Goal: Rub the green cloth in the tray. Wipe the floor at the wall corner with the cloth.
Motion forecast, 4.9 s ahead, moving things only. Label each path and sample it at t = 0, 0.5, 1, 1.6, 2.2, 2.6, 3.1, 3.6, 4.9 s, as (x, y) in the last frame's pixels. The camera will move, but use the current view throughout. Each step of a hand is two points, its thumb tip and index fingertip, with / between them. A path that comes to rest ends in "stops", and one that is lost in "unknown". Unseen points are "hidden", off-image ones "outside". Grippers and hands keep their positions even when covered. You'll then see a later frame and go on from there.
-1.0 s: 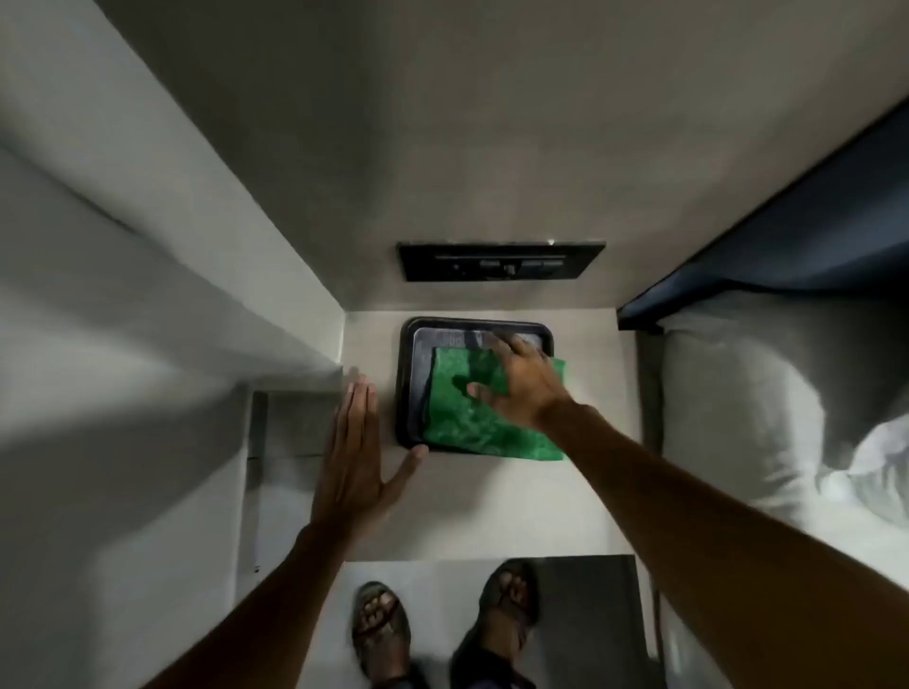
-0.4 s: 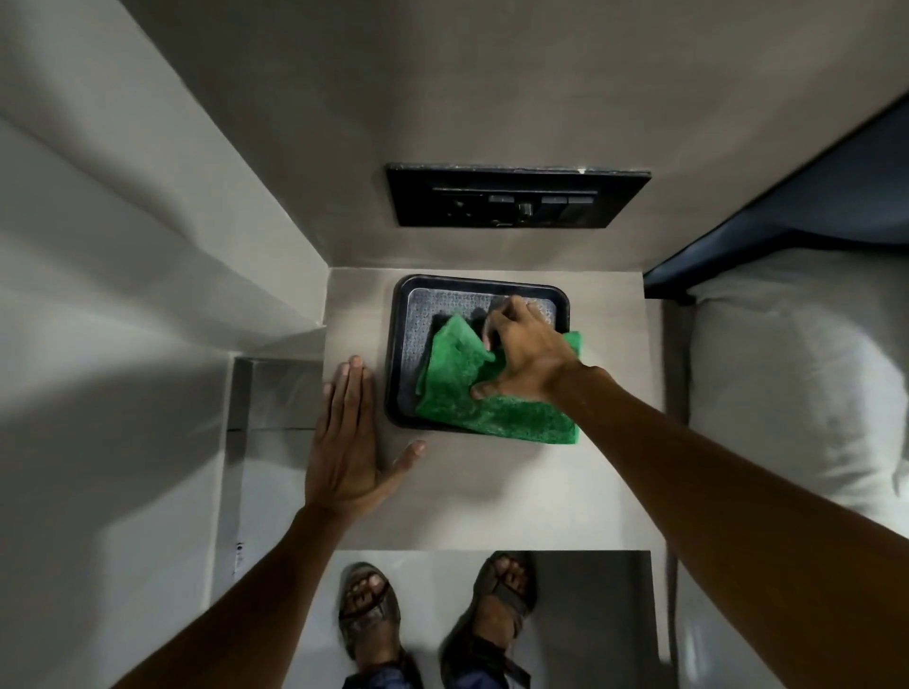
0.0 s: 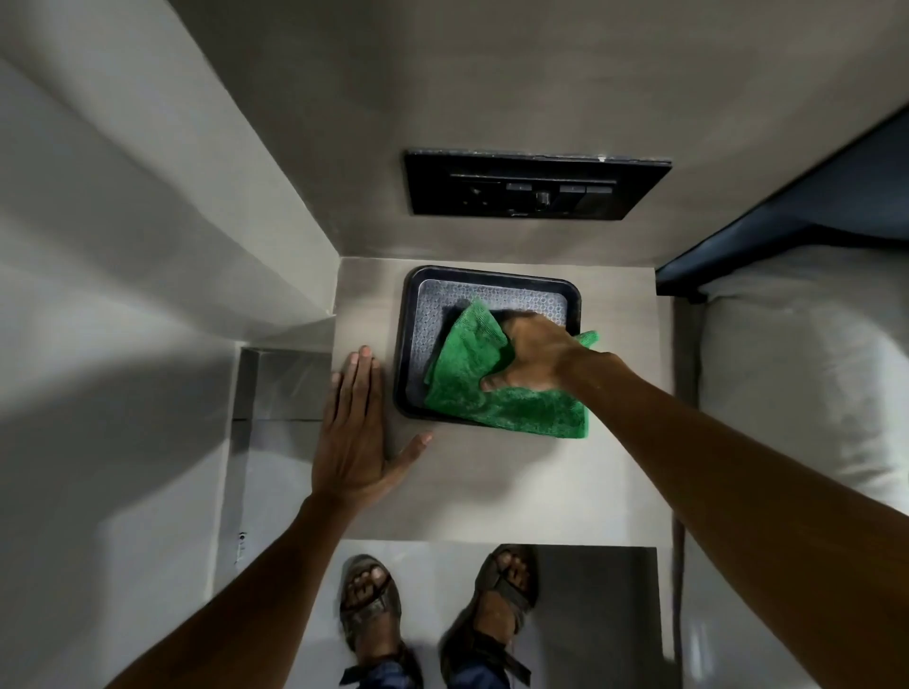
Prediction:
green cloth: (497, 381) (494, 403) (491, 389) (170, 488) (254, 521) (256, 528) (257, 541) stops
left hand: (424, 426)/(368, 361) (422, 426)/(368, 359) (381, 458)/(321, 383) (250, 592)/(185, 555) (281, 607)/(238, 611) (284, 615)/(243, 614) (281, 626)/(240, 626) stops
right hand: (482, 390)/(498, 356) (475, 418)/(482, 370) (472, 385)/(464, 371) (182, 505)/(189, 479) (277, 561)/(248, 551) (259, 584)/(248, 559) (266, 578)/(257, 560) (261, 581)/(254, 563) (271, 583)/(244, 563)

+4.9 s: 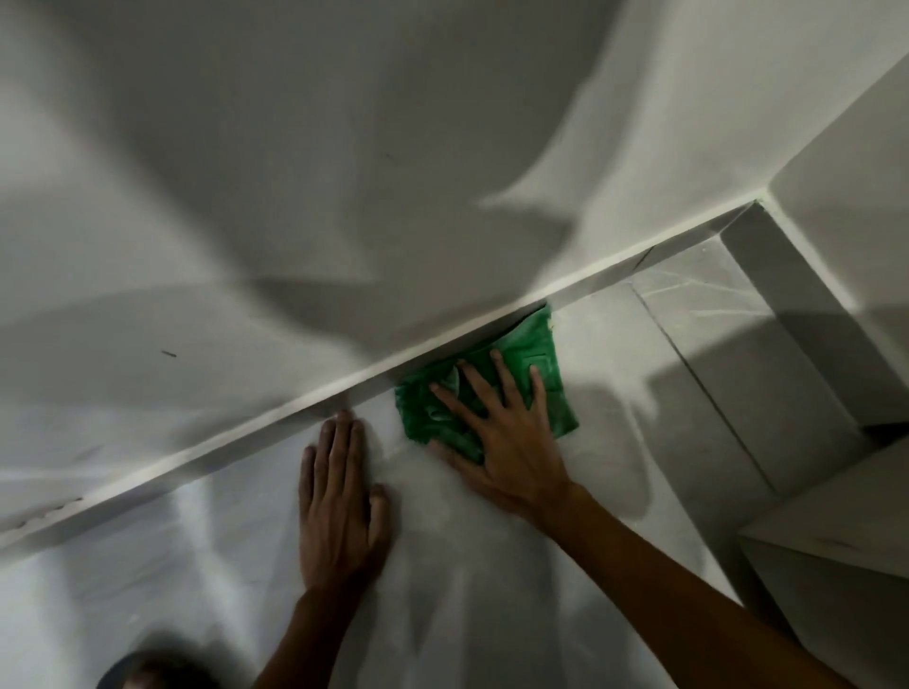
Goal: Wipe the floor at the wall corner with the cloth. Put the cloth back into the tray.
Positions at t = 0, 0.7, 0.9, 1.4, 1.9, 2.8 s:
green cloth: (486, 386) (469, 394) (463, 399) (506, 493) (719, 448) hidden
left hand: (374, 491)/(352, 427) (365, 489)/(340, 427) (354, 495)/(328, 438) (361, 506)/(344, 450) (409, 442)/(425, 332) unknown
right hand: (437, 441)/(443, 382) (412, 429)/(427, 386) (416, 430)/(421, 408) (527, 458)/(501, 472) (862, 355)/(697, 359) unknown

